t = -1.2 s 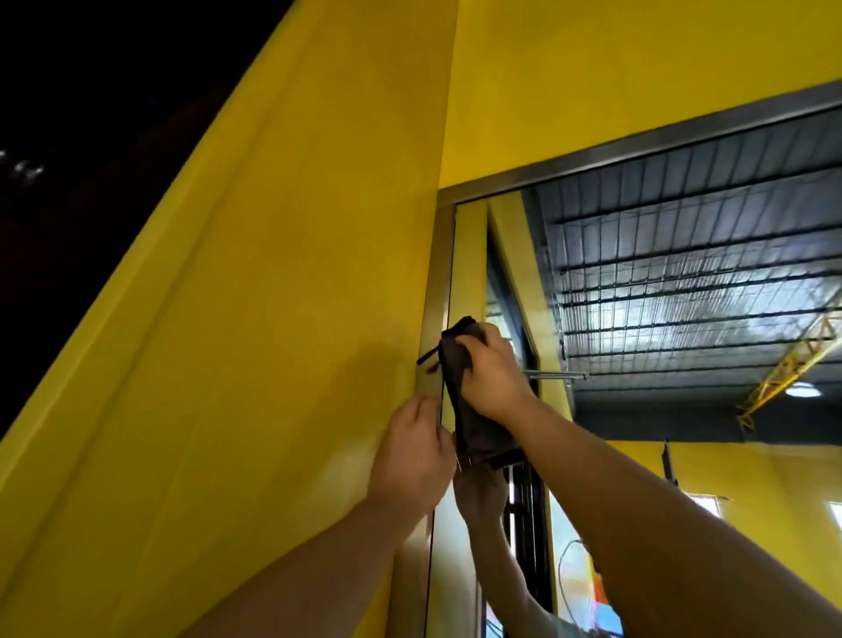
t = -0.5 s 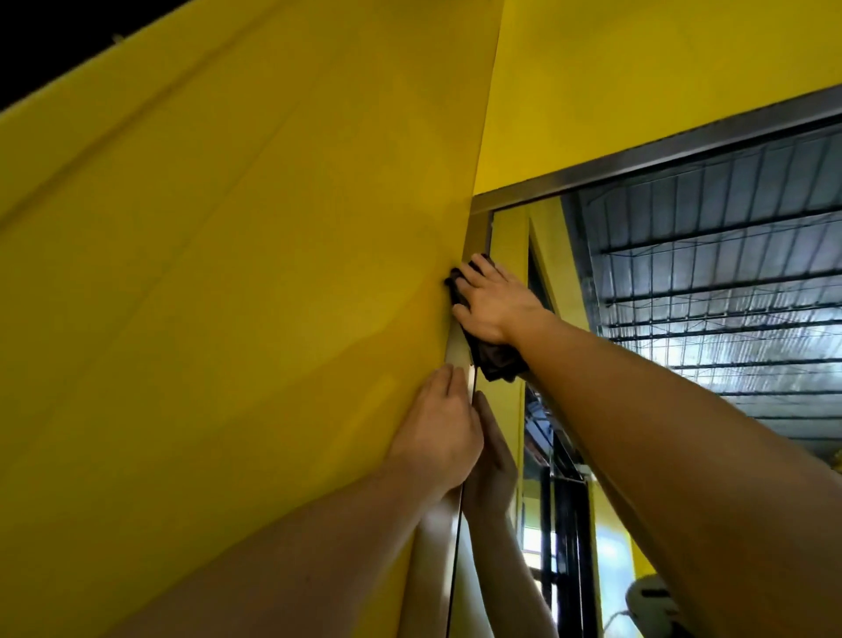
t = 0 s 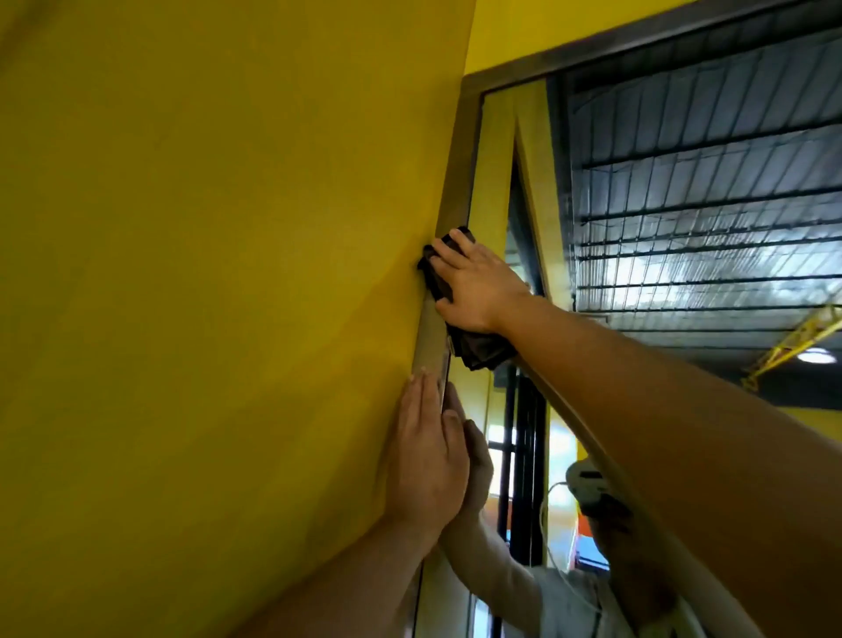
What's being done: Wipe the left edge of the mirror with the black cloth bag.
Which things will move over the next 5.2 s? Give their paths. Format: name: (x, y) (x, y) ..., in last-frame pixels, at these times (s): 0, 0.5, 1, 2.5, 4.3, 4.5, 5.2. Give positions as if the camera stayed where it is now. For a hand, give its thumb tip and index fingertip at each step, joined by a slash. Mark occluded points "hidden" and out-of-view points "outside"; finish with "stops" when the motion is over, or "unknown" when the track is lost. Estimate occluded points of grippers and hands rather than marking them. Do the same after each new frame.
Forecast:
black cloth bag: (464, 308) (434, 467) outside outside hidden hidden hidden
left hand: (450, 407)/(428, 367) outside/(379, 570) outside unknown
right hand: (431, 297)/(430, 249) (407, 493)/(407, 415) outside/(372, 633) unknown

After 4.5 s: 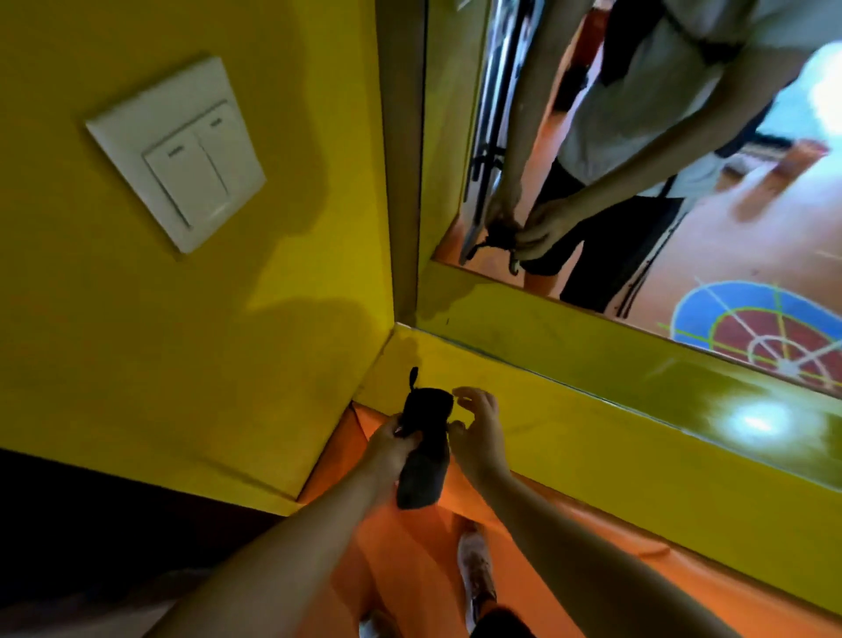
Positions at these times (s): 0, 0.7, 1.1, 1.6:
black cloth bag: (424, 447) (512, 415) (503, 413) (437, 406)
left hand: (420, 434)/(414, 415) (492, 391)/(495, 381) (480, 385)/(488, 375) (416, 359)/(421, 346)
right hand: (461, 436)/(449, 398) (521, 395)/(517, 374) (529, 399)/(526, 382) (476, 381)/(466, 359)

